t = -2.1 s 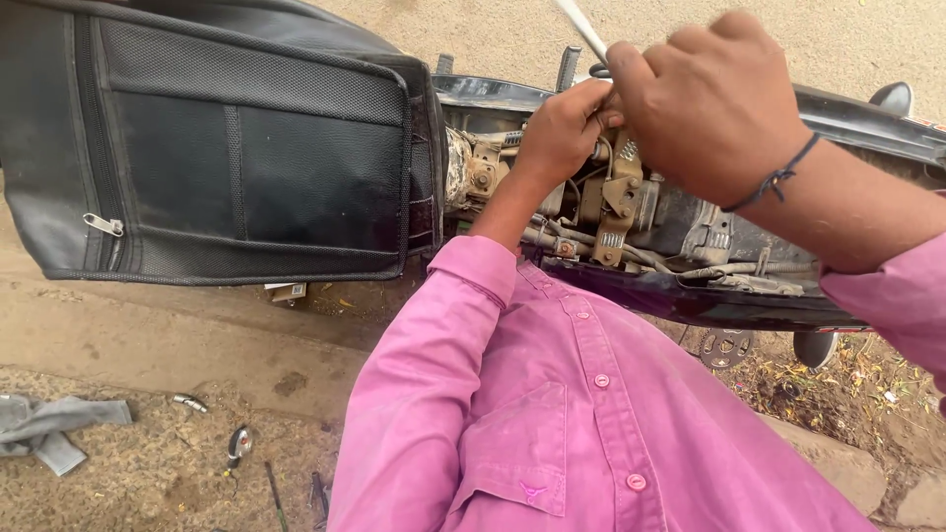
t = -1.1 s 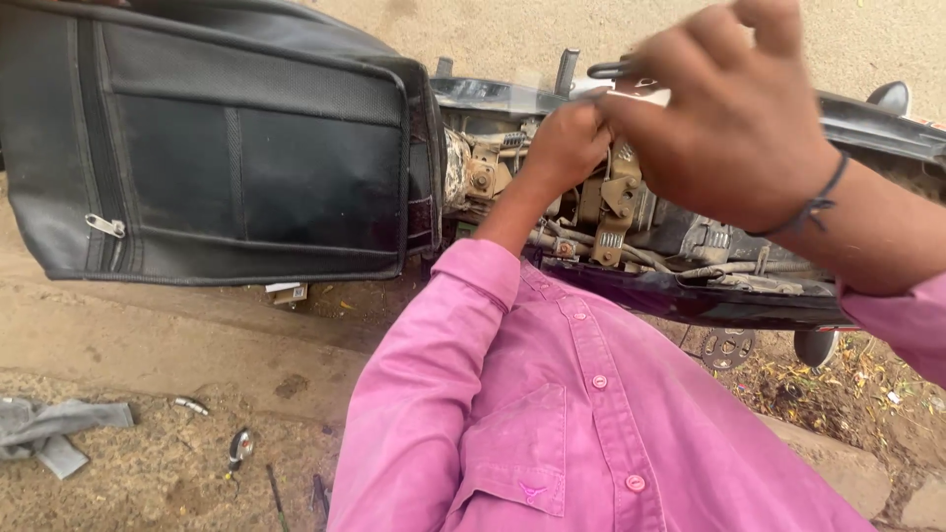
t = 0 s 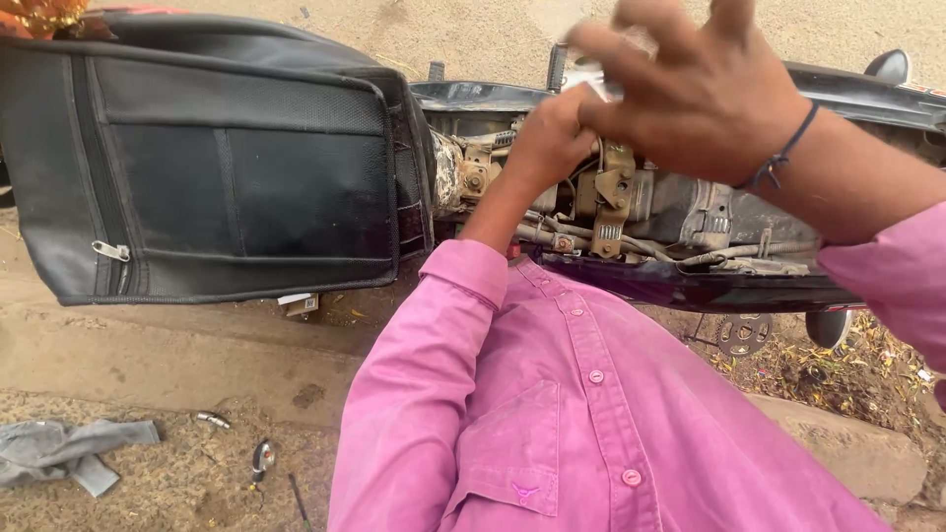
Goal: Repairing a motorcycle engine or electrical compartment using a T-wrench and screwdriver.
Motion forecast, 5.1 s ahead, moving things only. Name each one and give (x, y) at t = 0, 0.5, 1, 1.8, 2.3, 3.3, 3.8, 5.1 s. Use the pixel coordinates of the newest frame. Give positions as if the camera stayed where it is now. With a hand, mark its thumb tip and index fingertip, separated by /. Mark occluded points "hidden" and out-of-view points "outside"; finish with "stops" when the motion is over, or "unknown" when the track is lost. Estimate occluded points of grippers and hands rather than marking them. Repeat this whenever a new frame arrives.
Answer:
T-wrench with black grip: (591, 77) (600, 95) (597, 92) (609, 101) (602, 130) (615, 79) (593, 102) (444, 339)
left hand: (598, 119)/(595, 113) (599, 114)/(605, 100) (611, 115)/(602, 113) (600, 118)/(605, 117) (624, 123)/(632, 101) (626, 115)/(630, 106) (612, 105)/(616, 96) (499, 313)/(499, 316)
right hand: (608, 103)/(601, 98) (611, 99)/(621, 89) (618, 149)/(650, 121) (660, 118)/(631, 107) (624, 122)/(625, 98) (636, 89)/(676, 66) (650, 93)/(686, 86) (580, 129)/(580, 128)

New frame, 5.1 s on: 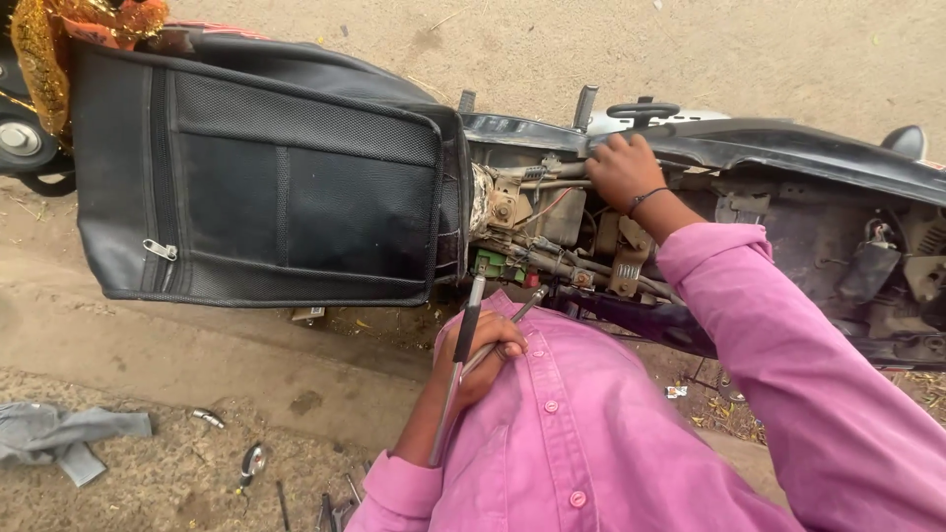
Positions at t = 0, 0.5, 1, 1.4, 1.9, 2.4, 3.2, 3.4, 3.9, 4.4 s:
T-wrench with black grip: (461, 362) (453, 357) (459, 352) (462, 352) (500, 309) (527, 288) (756, 481) (768, 495) (768, 514) (682, 442)
small metal bolt: hidden hidden hidden hidden (589, 246) (648, 357) hidden hidden hidden hidden
left hand: (516, 342)/(516, 344) (511, 339)/(509, 341) (518, 330)/(514, 332) (518, 332)/(515, 335) (562, 303)/(560, 305) (576, 312)/(578, 316) (736, 499)/(709, 476) (742, 511)/(709, 488) (741, 528)/(711, 501) (700, 470)/(682, 457)
right hand: (601, 171)/(601, 169) (607, 160)/(603, 159) (592, 151)/(593, 153) (578, 173)/(586, 179) (599, 243)/(598, 244) (643, 365)/(647, 354) (545, 488)/(551, 486) (523, 503)/(524, 497) (530, 504)/(528, 496) outside/(560, 521)

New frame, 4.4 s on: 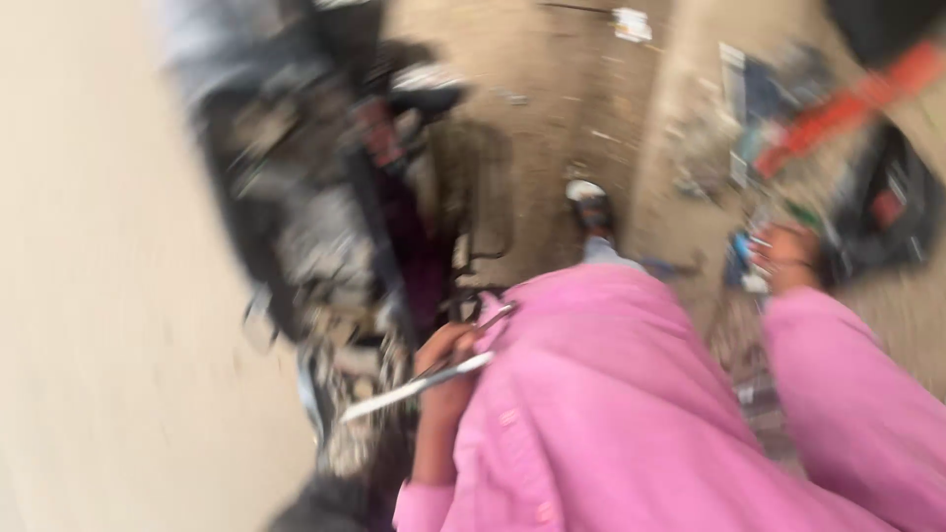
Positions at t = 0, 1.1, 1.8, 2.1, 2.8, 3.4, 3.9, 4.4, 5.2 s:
T-wrench with black grip: (424, 383) (412, 497) (381, 504) (337, 503) (353, 528) (387, 502) (355, 487) (337, 522) (363, 508)
left hand: (473, 333)/(475, 333) (410, 455)/(395, 448) (387, 446)/(377, 444) (366, 440)/(360, 437) (365, 461)/(359, 454) (402, 401)/(399, 398) (386, 408)/(361, 403) (339, 530)/(316, 490) (411, 500)/(365, 474)
right hand: (782, 220)/(760, 227) (433, 530)/(402, 513) outside/(363, 527) (330, 528)/(319, 514) outside/(344, 523) (383, 530)/(376, 522) outside (329, 525)/(318, 518) (322, 526)/(319, 488)

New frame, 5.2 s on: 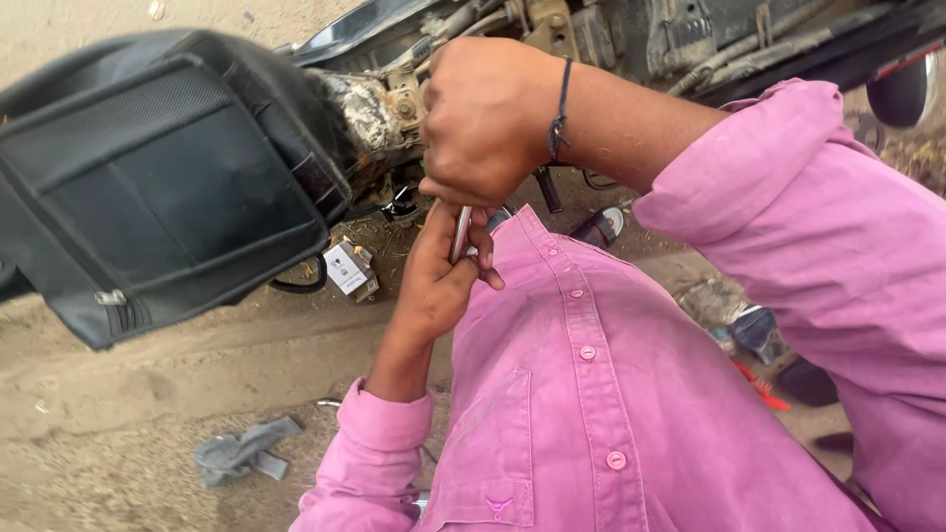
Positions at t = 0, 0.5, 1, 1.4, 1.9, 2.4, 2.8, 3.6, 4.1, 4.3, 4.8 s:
T-wrench with black grip: (464, 222) (447, 250) (474, 137) (483, 125) (488, 196) (547, 254) (526, 240) (479, 217) (400, 171) (395, 184) (401, 182)
left hand: (476, 266)/(491, 200) (478, 259)/(455, 227) (450, 150)/(434, 139) (489, 180)/(412, 78) (466, 215)/(482, 133) (525, 195)/(523, 191) (515, 191)/(511, 180) (516, 190)/(492, 185) (368, 110)/(396, 73) (390, 108)/(368, 71) (415, 209)/(378, 163)
right hand: (435, 185)/(483, 156) (393, 210)/(413, 188) unknown

